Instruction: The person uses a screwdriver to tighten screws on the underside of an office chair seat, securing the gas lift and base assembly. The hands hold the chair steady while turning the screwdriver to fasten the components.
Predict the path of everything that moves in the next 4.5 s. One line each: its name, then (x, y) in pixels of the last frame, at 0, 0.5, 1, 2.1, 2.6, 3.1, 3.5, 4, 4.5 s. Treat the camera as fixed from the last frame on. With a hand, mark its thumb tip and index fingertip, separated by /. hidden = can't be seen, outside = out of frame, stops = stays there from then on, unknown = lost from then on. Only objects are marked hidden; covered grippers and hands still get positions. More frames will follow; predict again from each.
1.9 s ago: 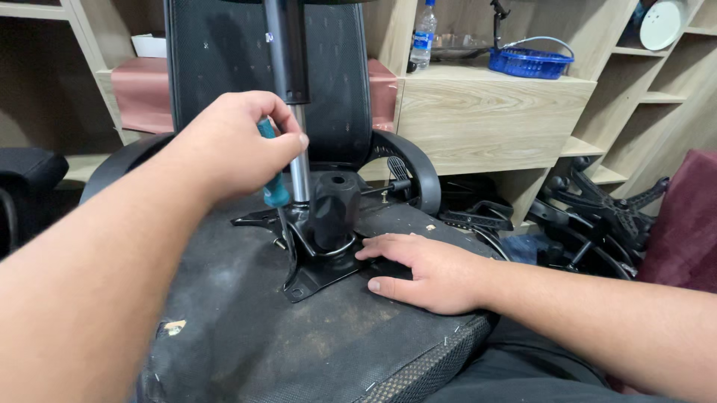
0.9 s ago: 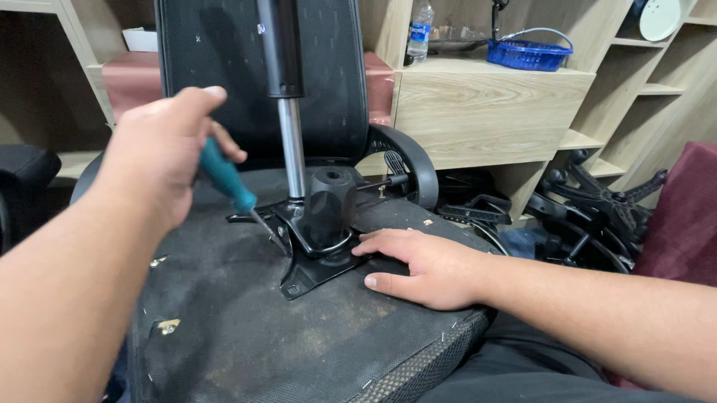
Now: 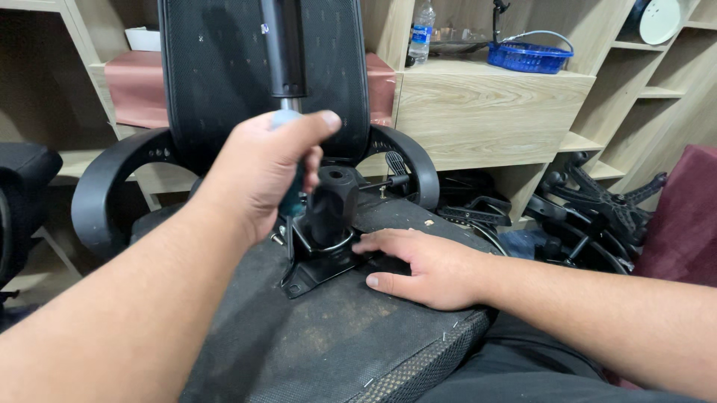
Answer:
teal and grey screwdriver: (291, 188) (363, 188) (406, 179) (433, 96) (442, 116) (472, 52) (432, 110) (424, 119) (427, 120)
left hand: (330, 123)/(314, 145) (364, 214)/(362, 178) (383, 229)/(394, 168) (349, 224)/(303, 211) (349, 228)/(306, 219) (350, 223)/(307, 211) (350, 226)/(306, 219) (350, 225)/(310, 189) (350, 187)/(360, 139)
right hand: (374, 285)/(358, 251) (395, 214)/(384, 150) (398, 198)/(391, 169) (509, 59)/(499, 56) (507, 52)/(493, 44) (581, 22)/(546, 44) (509, 53)/(495, 44) (481, 75)/(470, 60) (480, 72)/(465, 76)

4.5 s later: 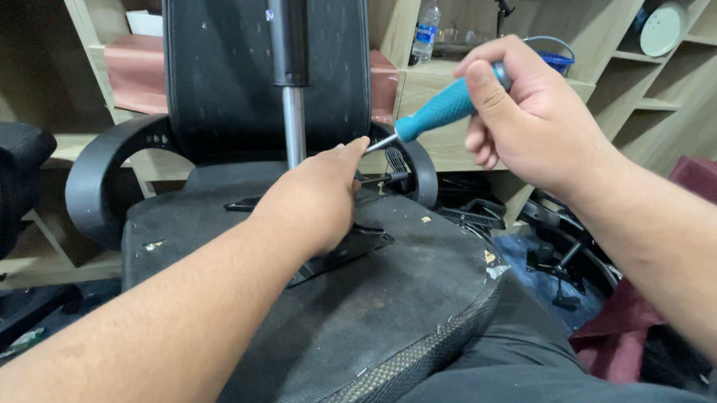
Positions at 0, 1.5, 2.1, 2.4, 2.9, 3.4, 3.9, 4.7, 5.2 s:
left hand: (350, 183)/(360, 137) (339, 40)/(333, 9) (355, 35)/outside (361, 39)/(348, 0) (375, 69)/(358, 24) (401, 165)/(387, 116) (346, 180)/(354, 162) (335, 186)/(352, 165) (337, 181)/(353, 163)
right hand: (476, 74)/(461, 78) (475, 111)/(461, 69) (482, 110)/(455, 72) (468, 87)/(456, 86) (471, 109)/(459, 76) (477, 104)/(455, 62) (477, 109)/(450, 69) (467, 103)/(450, 88) (465, 113)/(447, 93)

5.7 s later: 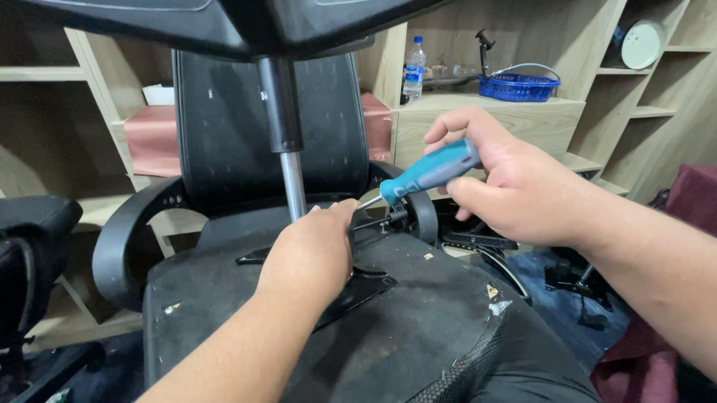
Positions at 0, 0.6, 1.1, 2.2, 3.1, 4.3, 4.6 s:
right hand: (449, 181)/(434, 144) (445, 172)/(433, 159) (444, 161)/(436, 167) (445, 173)/(432, 135) (441, 184)/(436, 143) (441, 174)/(425, 165) (442, 162)/(428, 158)

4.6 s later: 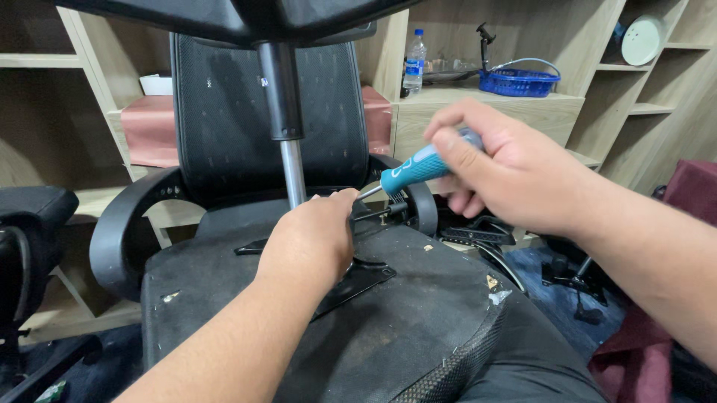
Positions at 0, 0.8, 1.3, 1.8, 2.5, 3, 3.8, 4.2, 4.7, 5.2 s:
left hand: (335, 224)/(348, 208) (335, 220)/(347, 209) (331, 224)/(344, 207) (331, 226)/(344, 203) (335, 217)/(350, 205) (336, 216)/(349, 195) (333, 224)/(346, 187) (333, 225)/(347, 186) (332, 220)/(347, 185) (335, 223)/(348, 193)
right hand: (444, 146)/(429, 142) (443, 162)/(418, 136) (443, 153)/(429, 128) (441, 149)/(424, 137) (445, 152)/(424, 127) (449, 153)/(432, 150) (446, 145)/(432, 136) (441, 160)/(435, 136) (446, 148)/(435, 137) (446, 165)/(434, 133)

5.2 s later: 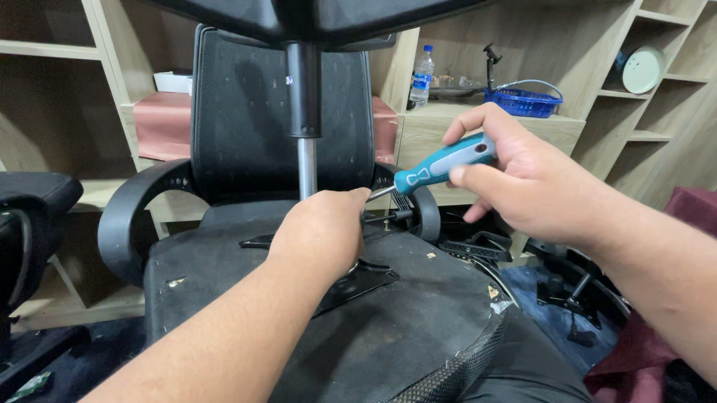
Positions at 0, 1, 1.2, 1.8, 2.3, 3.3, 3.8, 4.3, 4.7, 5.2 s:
left hand: (348, 226)/(361, 199) (355, 217)/(364, 219) (349, 225)/(361, 221) (376, 205)/(369, 221) (366, 208)/(367, 219) (362, 212)/(371, 215) (362, 210)/(366, 218) (363, 208)/(367, 216) (361, 210)/(366, 218) (357, 212)/(364, 220)
right hand: (461, 175)/(451, 145) (457, 187)/(442, 141) (462, 134)/(439, 152) (472, 151)/(441, 140) (462, 153)/(451, 150) (467, 151)/(453, 152) (471, 183)/(461, 140) (460, 184)/(445, 144) (464, 173)/(443, 160) (463, 177)/(455, 130)

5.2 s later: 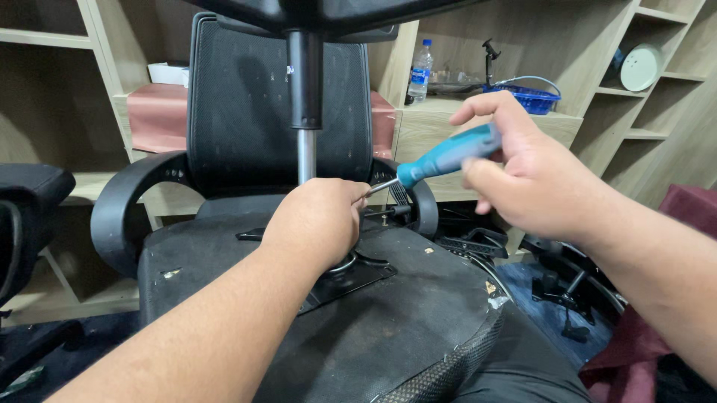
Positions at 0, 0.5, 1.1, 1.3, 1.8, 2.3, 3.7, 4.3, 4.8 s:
right hand: (464, 166)/(457, 119) (467, 159)/(453, 135) (470, 163)/(462, 126) (461, 140)/(445, 133) (465, 145)/(450, 140) (459, 147)/(447, 136) (463, 155)/(447, 157) (464, 167)/(452, 130) (463, 175)/(444, 139)

